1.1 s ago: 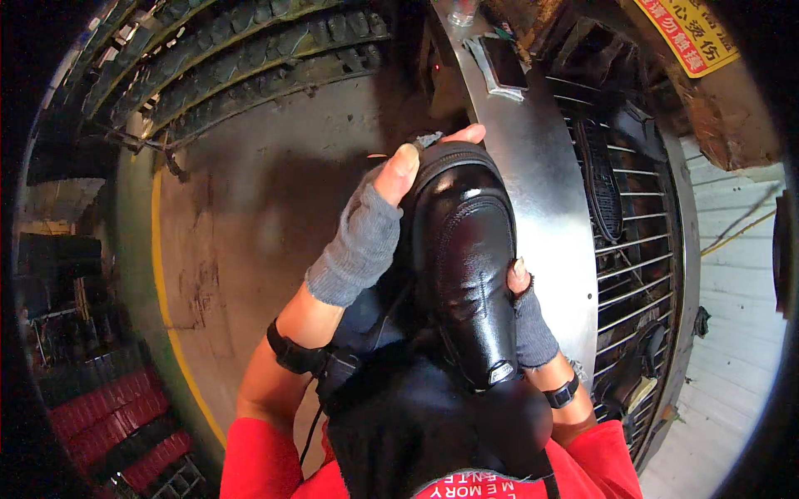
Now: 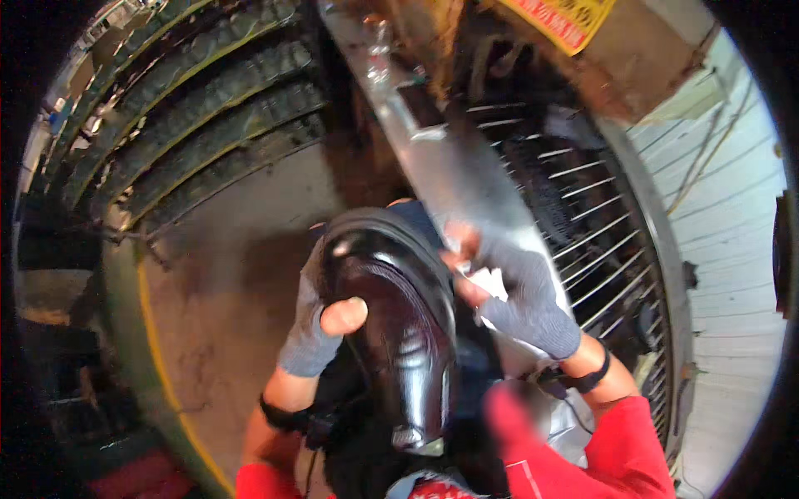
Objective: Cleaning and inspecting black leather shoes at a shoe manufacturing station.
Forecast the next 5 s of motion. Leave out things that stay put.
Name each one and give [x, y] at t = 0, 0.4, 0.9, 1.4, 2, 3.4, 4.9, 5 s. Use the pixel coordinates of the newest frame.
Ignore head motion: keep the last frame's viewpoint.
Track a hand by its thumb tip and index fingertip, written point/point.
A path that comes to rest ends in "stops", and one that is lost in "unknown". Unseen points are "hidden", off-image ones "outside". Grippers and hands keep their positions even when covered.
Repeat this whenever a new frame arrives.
black leather shoe with treaded sole: [393, 327] [453, 302] [456, 305] [465, 320] [387, 295] [395, 278] [545, 266] [533, 263]
left hand: [359, 313]/[373, 236] [452, 320]/[403, 213] [444, 328]/[366, 254] [406, 346]/[407, 276] [380, 282]/[358, 233] [397, 344]/[369, 227] [471, 308]/[459, 241] [484, 313]/[476, 248]
right hand: [465, 289]/[453, 234] [486, 330]/[462, 214] [519, 325]/[482, 297] [475, 298]/[454, 262] [398, 254]/[395, 234] [438, 283]/[412, 252] [562, 265]/[554, 253] [584, 212]/[547, 222]

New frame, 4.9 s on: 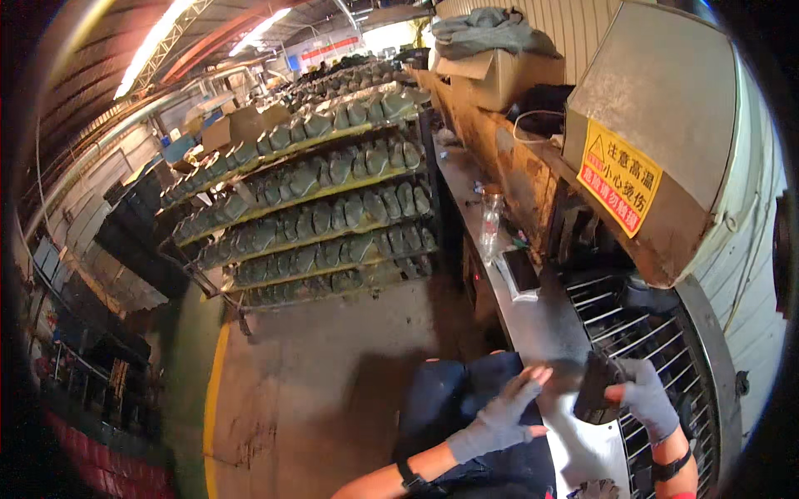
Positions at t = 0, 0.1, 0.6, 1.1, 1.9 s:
black leather shoe with treaded sole: [602, 389] [592, 386] [498, 412] [484, 409] [490, 408]
black shoe upper on a last: [649, 296] [649, 296] [630, 287] [611, 278] [644, 332]
left hand: [544, 422]/[543, 373] [553, 424]/[554, 378] [489, 431]/[493, 423] [481, 431]/[483, 423] [486, 428]/[490, 419]
right hand: [613, 387]/[610, 380] [626, 346]/[603, 356] [608, 293]/[613, 289] [614, 299]/[618, 278] [667, 352]/[678, 339]

